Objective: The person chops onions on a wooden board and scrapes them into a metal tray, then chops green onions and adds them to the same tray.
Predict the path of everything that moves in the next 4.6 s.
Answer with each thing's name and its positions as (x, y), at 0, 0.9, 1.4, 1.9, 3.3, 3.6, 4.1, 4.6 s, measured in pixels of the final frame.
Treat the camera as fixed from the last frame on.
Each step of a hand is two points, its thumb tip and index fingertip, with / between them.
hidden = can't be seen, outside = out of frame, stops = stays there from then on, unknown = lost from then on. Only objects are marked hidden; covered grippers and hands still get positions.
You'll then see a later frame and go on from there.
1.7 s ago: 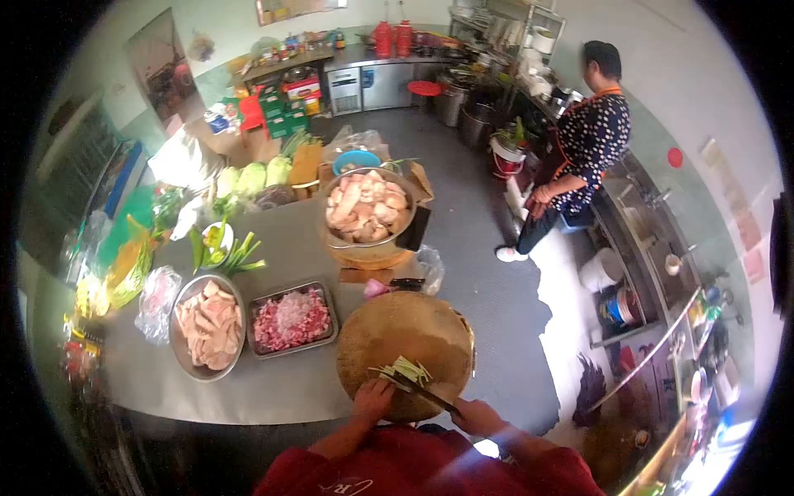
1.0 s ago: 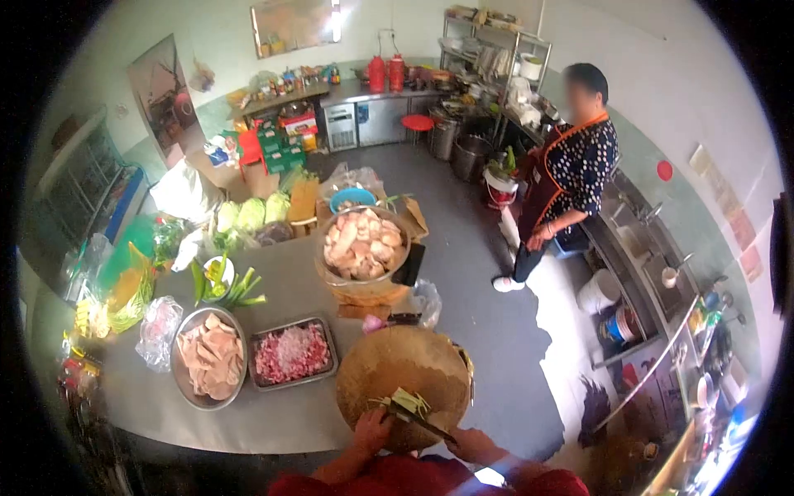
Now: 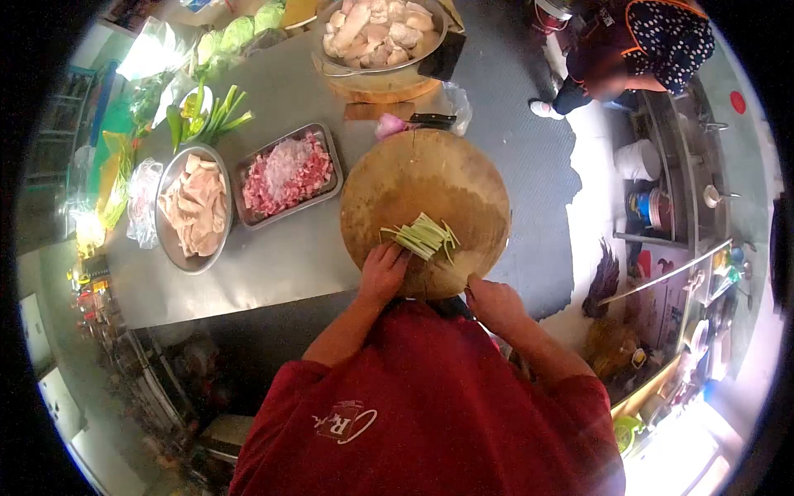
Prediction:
black-handled cleaver: (444, 272) (444, 269) (454, 271) (444, 262) (481, 250) (479, 253) (486, 256) (478, 221)
bunch of cut green onion: (422, 237) (422, 236) (424, 235) (427, 233) (425, 232) (428, 232) (430, 218) (430, 210)
left hand: (401, 259)/(404, 250) (402, 259)/(407, 247) (405, 253)/(408, 244) (386, 253)/(388, 245) (434, 243)/(392, 217) (450, 237)/(398, 218) (451, 229)/(422, 211) (427, 230)/(425, 206)
right hand: (470, 289)/(475, 283) (473, 289)/(480, 284) (488, 293)/(493, 286) (481, 293)/(489, 290) (488, 287)/(496, 281) (489, 290)/(497, 286) (494, 293)/(502, 288) (491, 259)/(500, 252)

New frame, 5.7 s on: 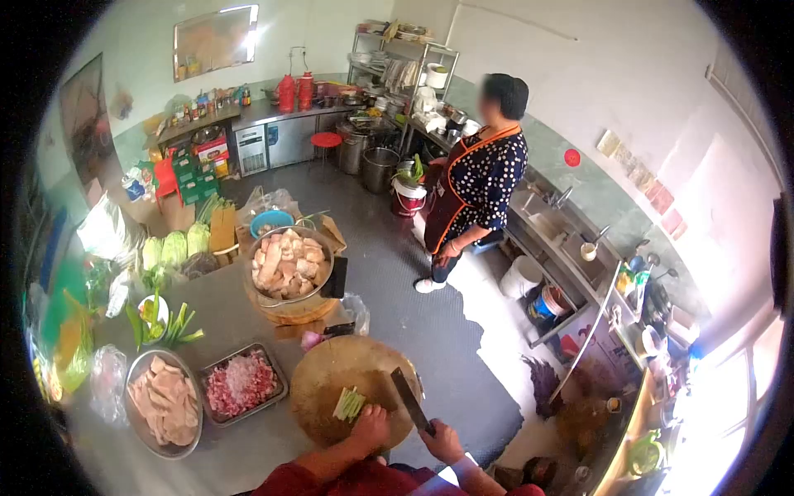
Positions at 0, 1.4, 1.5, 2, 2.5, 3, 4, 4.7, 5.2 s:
black-handled cleaver: (412, 402) (385, 398) (379, 396) (378, 394) (379, 397) (379, 404) (361, 396) (359, 397) (382, 407)
left hand: (385, 423)/(383, 416) (359, 408)/(341, 395) (360, 409)/(342, 395) (362, 406)/(347, 394) (359, 403)/(354, 400) stops
right hand: (420, 427)/(429, 427) (405, 409)/(406, 401) (405, 409)/(407, 401) (404, 409)/(405, 401) (404, 409)/(403, 400) (403, 413)/(399, 403) (382, 397)/(384, 401) (386, 403)/(390, 404) (400, 405)/(402, 408)

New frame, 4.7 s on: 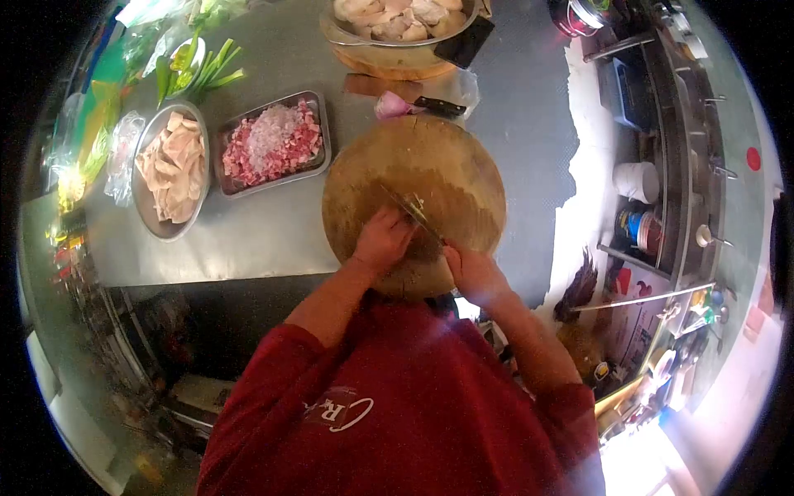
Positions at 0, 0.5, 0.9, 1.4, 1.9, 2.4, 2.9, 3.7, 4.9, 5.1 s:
black-handled cleaver: (419, 217) (440, 246) (426, 225) (434, 239) (444, 238) (419, 217) (438, 233) (413, 219) (429, 241) (416, 227)
right hand: (449, 248)/(452, 244) (464, 262)/(462, 259) (457, 254)/(457, 252) (451, 250)/(452, 250) (467, 262)/(462, 257) (451, 254)/(452, 259) (464, 262)/(459, 263) (441, 249)/(443, 246) (455, 262)/(453, 258) (439, 248)/(442, 250)

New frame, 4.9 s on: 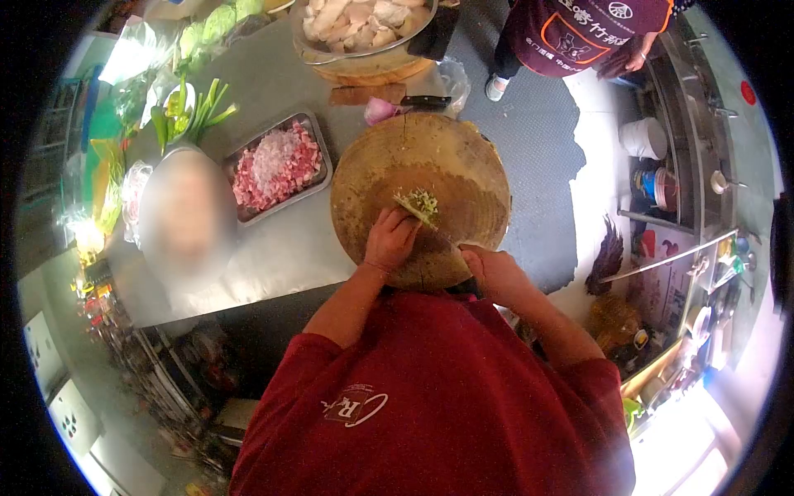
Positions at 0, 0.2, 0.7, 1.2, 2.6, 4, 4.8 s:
black-handled cleaver: (438, 234) (424, 223) (446, 230) (435, 236) (417, 215) (438, 244) (444, 254)
right hand: (465, 250)/(465, 247) (448, 240)/(454, 241) (473, 251)/(467, 250) (462, 256)/(463, 248) (452, 242)/(455, 244) (462, 260)/(459, 257) (470, 269)/(471, 265)

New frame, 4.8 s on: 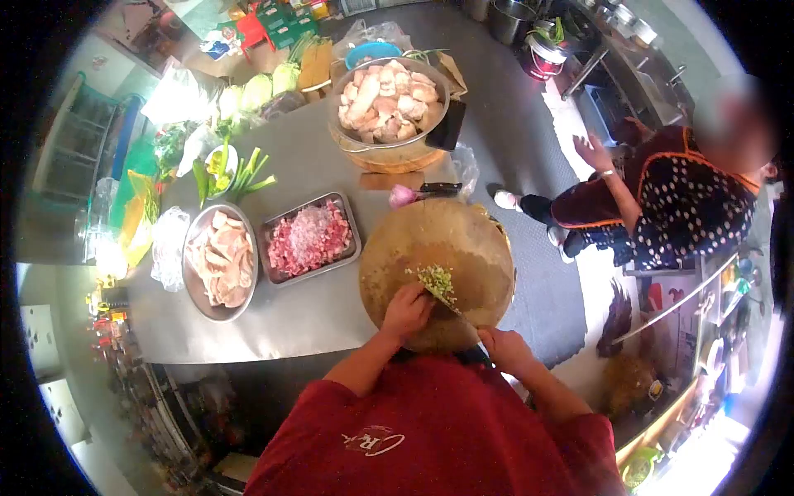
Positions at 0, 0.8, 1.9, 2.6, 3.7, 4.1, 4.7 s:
black-handled cleaver: (458, 320) (448, 310) (449, 310) (464, 323) (449, 315) (457, 315) (427, 294)
right hand: (480, 331)/(482, 329) (472, 327)/(472, 327) (473, 325)/(472, 327) (490, 337)/(490, 338) (464, 324)/(468, 325) (477, 331)/(479, 332) (454, 315)/(460, 320)

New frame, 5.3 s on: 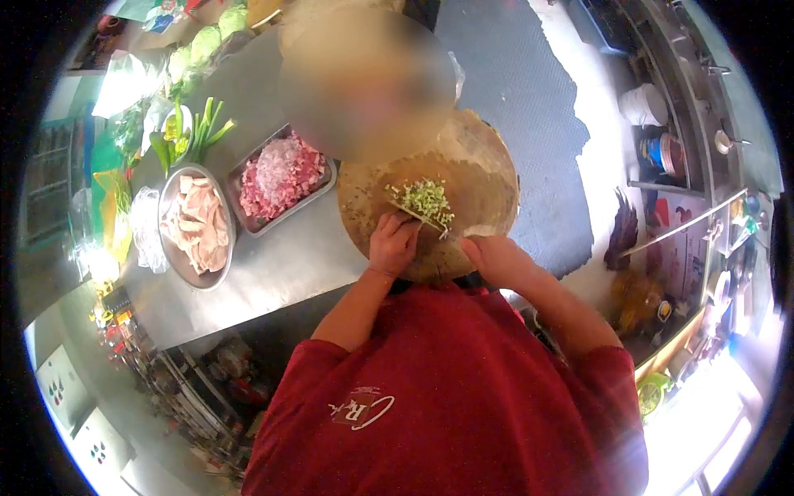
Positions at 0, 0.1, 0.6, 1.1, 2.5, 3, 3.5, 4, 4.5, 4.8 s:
black-handled cleaver: (435, 229) (419, 216) (446, 236) (417, 220) (446, 235) (416, 227) (437, 240) (425, 237) (428, 240) (435, 245)
left hand: (415, 224)/(416, 221) (415, 224)/(415, 222) (414, 225)/(416, 220) (412, 225)/(415, 221) (412, 231)/(415, 226) (408, 230)/(412, 224) (405, 237)/(412, 228) (403, 235)/(409, 227) stops
right hand: (461, 236)/(465, 243) (453, 232)/(460, 240) (476, 253)/(476, 256) (451, 238)/(460, 246) (476, 255)/(479, 256) (448, 244)/(457, 250) (463, 252)/(464, 251) (454, 251)/(460, 251) (454, 253)/(460, 256) (461, 255)/(467, 256)

